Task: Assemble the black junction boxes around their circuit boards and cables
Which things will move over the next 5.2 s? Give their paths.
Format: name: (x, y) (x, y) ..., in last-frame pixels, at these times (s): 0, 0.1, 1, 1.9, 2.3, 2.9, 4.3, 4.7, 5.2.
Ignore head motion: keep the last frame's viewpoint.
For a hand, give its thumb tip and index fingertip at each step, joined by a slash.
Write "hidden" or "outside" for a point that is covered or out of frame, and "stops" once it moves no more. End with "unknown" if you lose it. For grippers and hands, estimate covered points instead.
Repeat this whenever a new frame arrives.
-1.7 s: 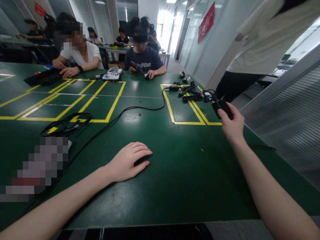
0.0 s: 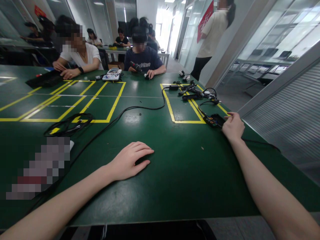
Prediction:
black junction box cover: hidden (217, 119) (213, 119) (158, 149) (155, 141) (156, 141) (155, 137) stops
black junction box base: hidden (210, 123) (206, 121) (158, 173) (159, 173) (158, 165) (156, 159) stops
circuit board with black power cable: hidden (213, 121) (212, 121) (161, 158) (161, 156) (158, 153) (155, 147) stops
left hand: (149, 161)/(155, 154) (149, 160)/(155, 154) (148, 161)/(153, 157) (152, 167)/(158, 150) (155, 171)/(156, 144) (148, 153)/(150, 151) (146, 146)/(148, 146) stops

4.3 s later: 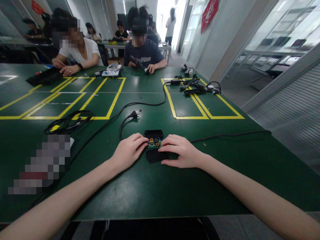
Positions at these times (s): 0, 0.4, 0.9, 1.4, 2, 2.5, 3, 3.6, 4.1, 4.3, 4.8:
circuit board with black power cable: (154, 143) (155, 143) (155, 143) (158, 153) (156, 149) stops
left hand: (146, 143)/(149, 142) (146, 143)/(148, 142) (146, 143)/(148, 143) (147, 154)/(150, 152) (148, 153)/(148, 149) (142, 148)/(145, 149) (143, 150)/(146, 151) (143, 149)/(144, 153) (143, 151)/(146, 150) (147, 153)/(149, 142) (148, 156)/(151, 143)
right hand: (161, 160)/(158, 153) (165, 149)/(160, 140) (165, 148)/(161, 141) (169, 150)/(169, 151) (165, 148)/(166, 148) (168, 147)/(165, 148) (168, 149)/(166, 149) (165, 152)/(167, 151) (166, 142)/(160, 135) (166, 142)/(158, 138) (165, 143)/(160, 139)

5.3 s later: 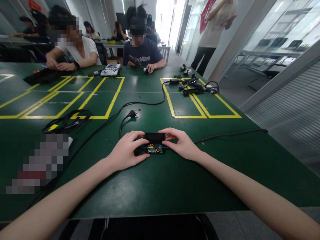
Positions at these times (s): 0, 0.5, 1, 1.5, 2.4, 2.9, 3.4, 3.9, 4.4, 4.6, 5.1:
black junction box cover: (155, 137) (155, 137) (155, 137) (155, 138) (155, 139) (155, 142) (155, 148) (156, 147) (156, 146) (156, 147) (156, 149)
left hand: (146, 154)/(149, 143) (146, 153)/(149, 143) (147, 153)/(152, 144) (147, 153)/(152, 145) (147, 153)/(152, 145) (147, 155)/(145, 148) (147, 155)/(150, 143) (149, 153)/(149, 146) (150, 152)/(149, 146) (150, 156)/(151, 145) (154, 157)/(151, 149)
right hand: (163, 143)/(157, 134) (163, 142)/(157, 134) (163, 142)/(157, 134) (165, 134)/(158, 135) (163, 138)/(158, 136) (164, 143)/(161, 143) (163, 151)/(169, 154) (162, 156)/(155, 146) (161, 151)/(154, 142) (159, 152)/(155, 144) (157, 157)/(157, 148)

